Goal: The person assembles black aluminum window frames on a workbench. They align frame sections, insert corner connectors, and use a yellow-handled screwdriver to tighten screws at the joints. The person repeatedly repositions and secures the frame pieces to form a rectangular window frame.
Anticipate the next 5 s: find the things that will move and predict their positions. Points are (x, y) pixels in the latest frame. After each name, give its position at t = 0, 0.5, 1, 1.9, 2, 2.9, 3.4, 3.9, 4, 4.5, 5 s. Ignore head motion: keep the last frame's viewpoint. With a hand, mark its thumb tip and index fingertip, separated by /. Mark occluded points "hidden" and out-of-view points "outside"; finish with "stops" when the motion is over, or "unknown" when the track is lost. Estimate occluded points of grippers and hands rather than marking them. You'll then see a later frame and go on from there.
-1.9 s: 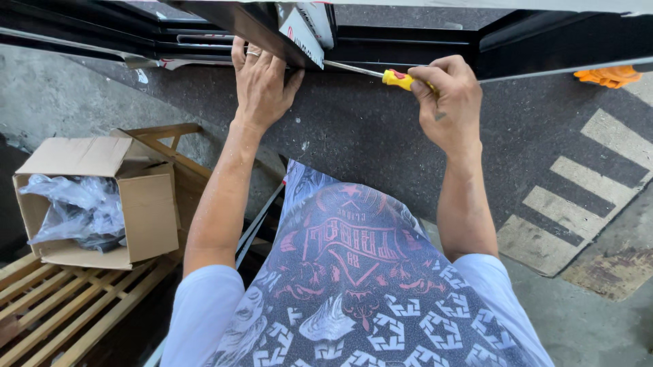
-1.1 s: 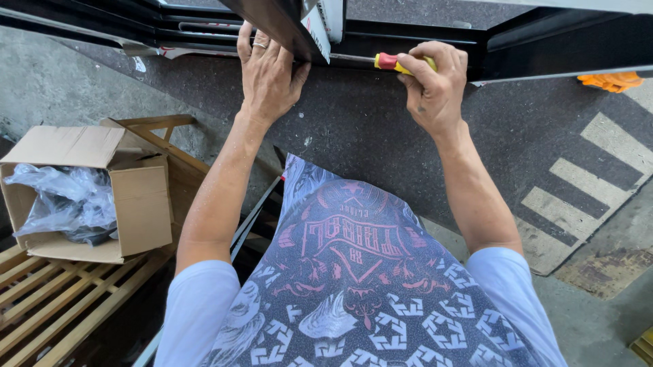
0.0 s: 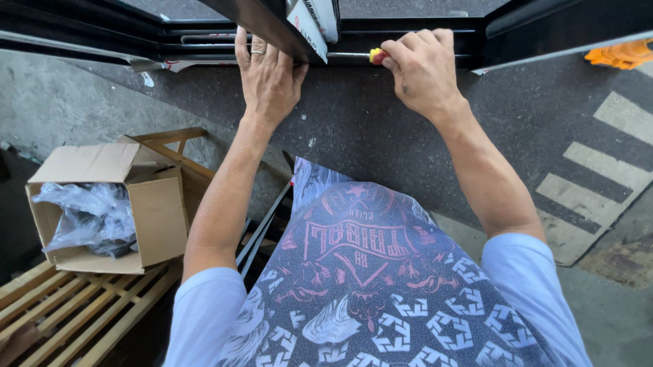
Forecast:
yellow-handled screwdriver: (379, 56) (380, 52) (371, 53) (411, 30) (407, 27) (445, 40) (396, 48) (401, 96) stops
black aluminum sliding sash with latch and white film: (278, 22) (278, 22) (281, 23) outside outside outside outside outside outside outside outside
black aluminum sliding sash with white film: (325, 18) (325, 18) (325, 18) (325, 18) (325, 18) (325, 18) (325, 18) (325, 18) (325, 18) outside outside
left hand: (302, 62)/(288, 29) (305, 59)/(291, 27) (306, 62)/(285, 25) (292, 47)/(244, 22) (288, 46)/(240, 21) (172, 15)/(128, 1) (264, 16)/outside (274, 13)/outside (274, 12)/outside (274, 20)/(187, 5) (251, 17)/outside
right hand: (387, 59)/(386, 48) (382, 62)/(383, 45) (371, 52)/(372, 52) (406, 38)/(411, 25) (403, 35)/(408, 22) (432, 43)/(442, 30) (397, 60)/(400, 41) (338, 54)/(342, 16) (311, 14)/outside outside (385, 81)/(402, 57)

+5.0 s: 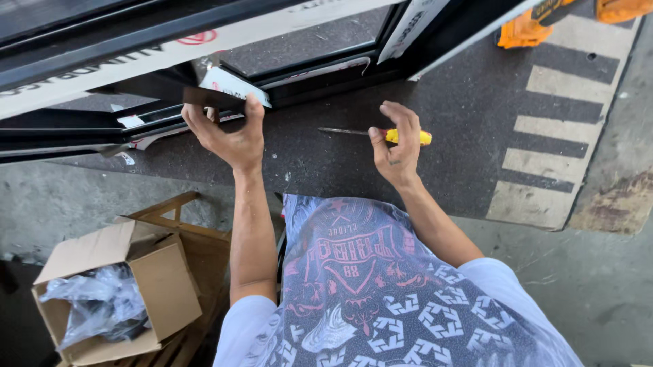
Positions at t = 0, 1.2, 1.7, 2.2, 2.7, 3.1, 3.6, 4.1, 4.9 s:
yellow-handled screwdriver: (388, 135) (389, 130) (389, 128) (401, 115) (404, 102) (406, 100) (402, 93) (409, 107) (409, 107)
black aluminum sliding sash with latch and white film: (209, 87) (222, 72) (223, 63) (273, 10) outside outside outside outside (201, 52)
left hand: (256, 100)/(202, 88) (274, 83)/(225, 76) (277, 90)/(234, 74) (292, 95)/(246, 79) (310, 114)/(260, 100) (307, 113)/(262, 98) (278, 93)/(230, 95) (287, 62)/(235, 56) (272, 63)/(234, 54)
right hand: (372, 130)/(383, 110) (369, 127)/(370, 120) (367, 128)/(367, 122) (380, 120)/(379, 114) (379, 109)/(379, 102) (380, 107)/(379, 101) (377, 102)/(374, 96) (363, 69)/(364, 19) (351, 63)/(366, 2)

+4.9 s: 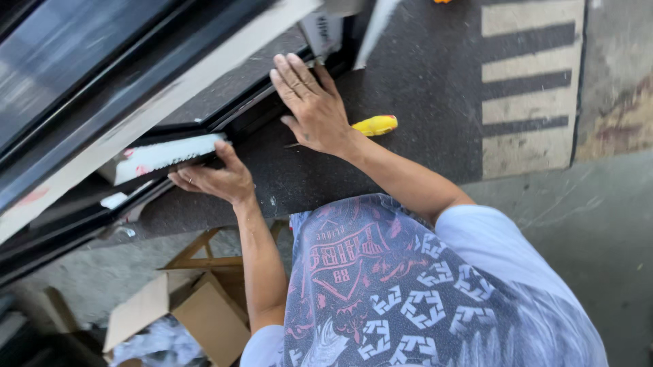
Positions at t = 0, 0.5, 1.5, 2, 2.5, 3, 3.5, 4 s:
yellow-handled screwdriver: (352, 131) (352, 131) (356, 137) (347, 108) (319, 104) hidden hidden hidden
black aluminum sliding sash with latch and white film: (153, 161) (146, 140) (178, 160) (215, 151) (205, 154) (183, 167) (188, 154) (203, 152)
left hand: (219, 138)/(184, 142) (222, 131)/(170, 146) (252, 103)/(236, 97) (301, 149)/(279, 144) (257, 136)/(253, 110) (237, 131)/(234, 129) (262, 129)/(262, 126) (237, 157)/(205, 140)
right hand: (285, 115)/(274, 67) (287, 108)/(275, 63) (384, 146)/(376, 123) (374, 119)/(372, 100) (348, 111)/(341, 92) (335, 85)/(330, 86) (329, 78)/(325, 78) (335, 80)/(332, 81)

